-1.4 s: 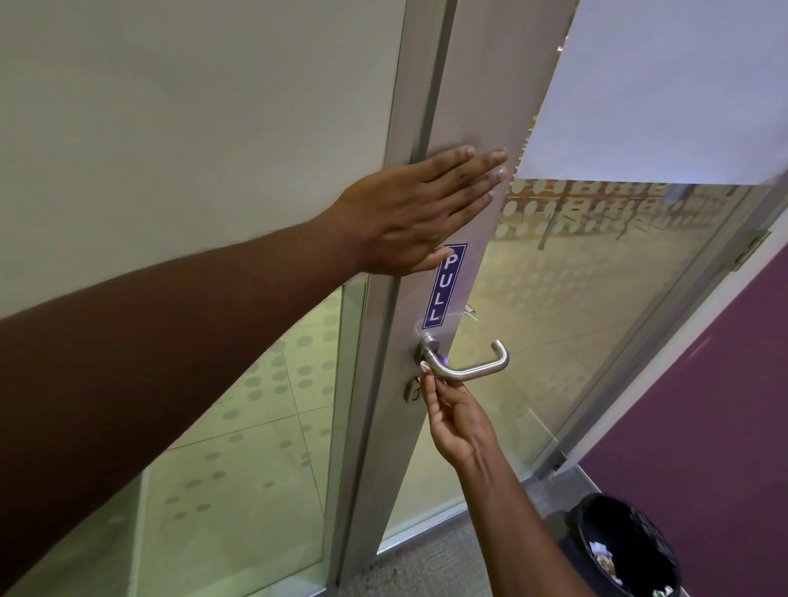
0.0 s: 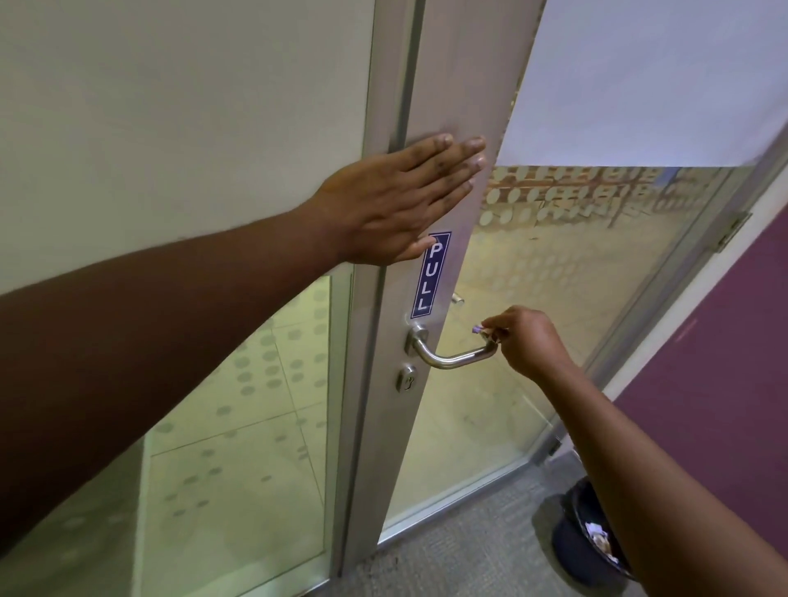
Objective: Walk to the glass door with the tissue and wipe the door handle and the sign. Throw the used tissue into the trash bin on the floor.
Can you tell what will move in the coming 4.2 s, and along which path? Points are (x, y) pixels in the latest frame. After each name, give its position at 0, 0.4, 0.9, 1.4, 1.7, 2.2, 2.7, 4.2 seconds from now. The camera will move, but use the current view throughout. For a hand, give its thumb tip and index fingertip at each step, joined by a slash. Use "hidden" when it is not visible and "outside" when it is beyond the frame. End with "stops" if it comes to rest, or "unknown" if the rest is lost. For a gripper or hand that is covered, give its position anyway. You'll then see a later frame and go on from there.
small crumpled tissue: (486, 331) (478, 348) (429, 350) (464, 355) (471, 349) (444, 345) (512, 326) (690, 403)
left hand: (447, 239)/(482, 162) (448, 240)/(483, 163) (446, 241)/(481, 162) (444, 239)/(481, 169) (446, 236)/(479, 170) (454, 251)/(473, 173) (482, 251)/(493, 176) (636, 394)/(646, 362)
right hand: (502, 336)/(481, 328) (487, 357)/(469, 349) (444, 353)/(433, 351) (475, 358)/(464, 354) (478, 346)/(467, 345) (456, 351)/(448, 356) (515, 328)/(512, 334) (708, 410)/(701, 411)

